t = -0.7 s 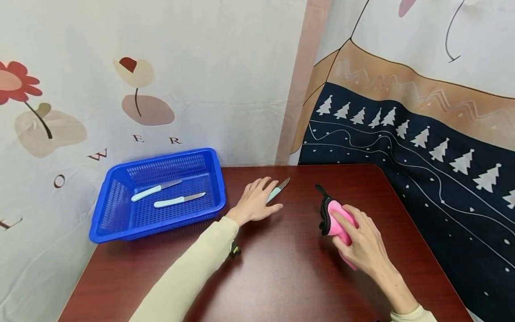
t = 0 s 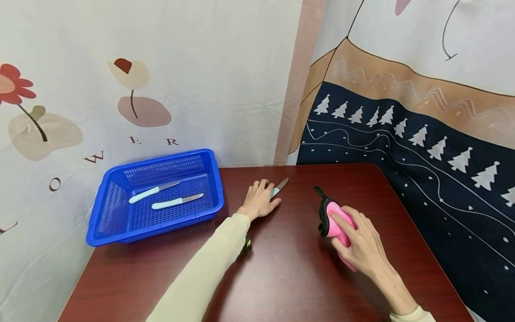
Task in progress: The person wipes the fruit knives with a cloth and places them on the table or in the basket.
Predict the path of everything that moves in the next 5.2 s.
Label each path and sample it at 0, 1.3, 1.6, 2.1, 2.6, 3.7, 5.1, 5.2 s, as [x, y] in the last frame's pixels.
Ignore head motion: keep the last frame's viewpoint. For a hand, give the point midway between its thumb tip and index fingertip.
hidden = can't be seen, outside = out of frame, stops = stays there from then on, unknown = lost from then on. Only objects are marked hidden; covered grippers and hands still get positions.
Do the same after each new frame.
fruit knife with pale blue handle: [276, 191] [267, 202] [266, 207] [266, 210] [260, 216] [267, 207] [262, 211] [264, 211]
pink cloth pad with black trim: [336, 224] [332, 223] [321, 221] [291, 217] [279, 216] [317, 201] [284, 210] [287, 208]
left hand: [270, 193] [255, 203] [252, 209] [254, 213] stops
right hand: [328, 227] [323, 226] [311, 222] [280, 222] [271, 222] [307, 206] [273, 217] [276, 216]

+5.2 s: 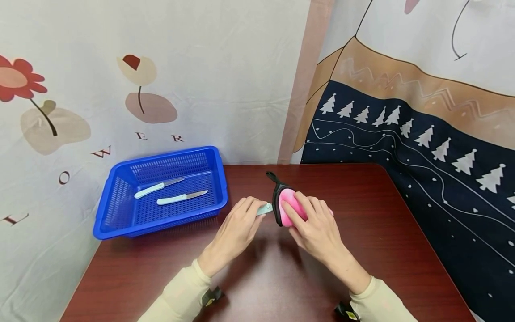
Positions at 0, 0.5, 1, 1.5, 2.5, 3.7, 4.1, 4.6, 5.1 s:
pink cloth pad with black trim: [291, 207] [307, 200] [325, 196] [302, 205] [288, 209] [330, 198] [328, 199] [306, 205] [281, 217]
right hand: [280, 214] [297, 206] [315, 201] [292, 210] [278, 216] [320, 203] [318, 203] [296, 209] [271, 223]

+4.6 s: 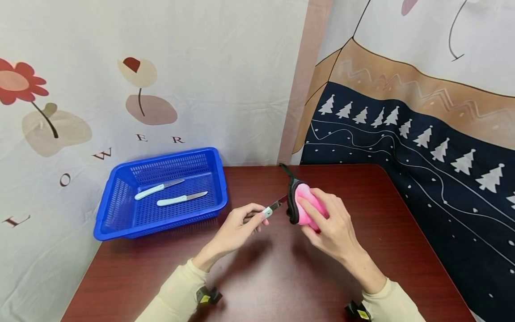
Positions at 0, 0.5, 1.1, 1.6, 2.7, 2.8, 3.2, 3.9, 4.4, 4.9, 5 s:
pink cloth pad with black trim: [305, 205] [280, 217] [288, 211] [303, 204] [295, 209] [287, 212] [279, 216] [293, 207] [308, 200] [321, 197] [316, 198]
right hand: [294, 210] [270, 224] [278, 217] [294, 210] [284, 214] [277, 217] [271, 220] [284, 213] [298, 206] [310, 201] [305, 202]

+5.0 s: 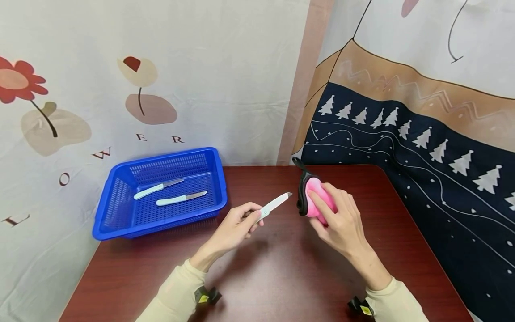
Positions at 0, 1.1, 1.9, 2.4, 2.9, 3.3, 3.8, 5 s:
fruit knife with pale blue handle: [268, 208] [264, 215] [268, 213] [266, 210] [254, 200] [231, 186] [198, 177] [182, 197]
pink cloth pad with black trim: [315, 198] [284, 210] [297, 204] [312, 199] [320, 205] [321, 211] [316, 222] [271, 257]
left hand: [256, 215] [259, 216] [257, 219] [254, 217] [244, 206] [220, 192] [189, 181] [169, 186]
right hand: [304, 202] [274, 216] [287, 210] [301, 205] [311, 209] [312, 215] [305, 226] [265, 264]

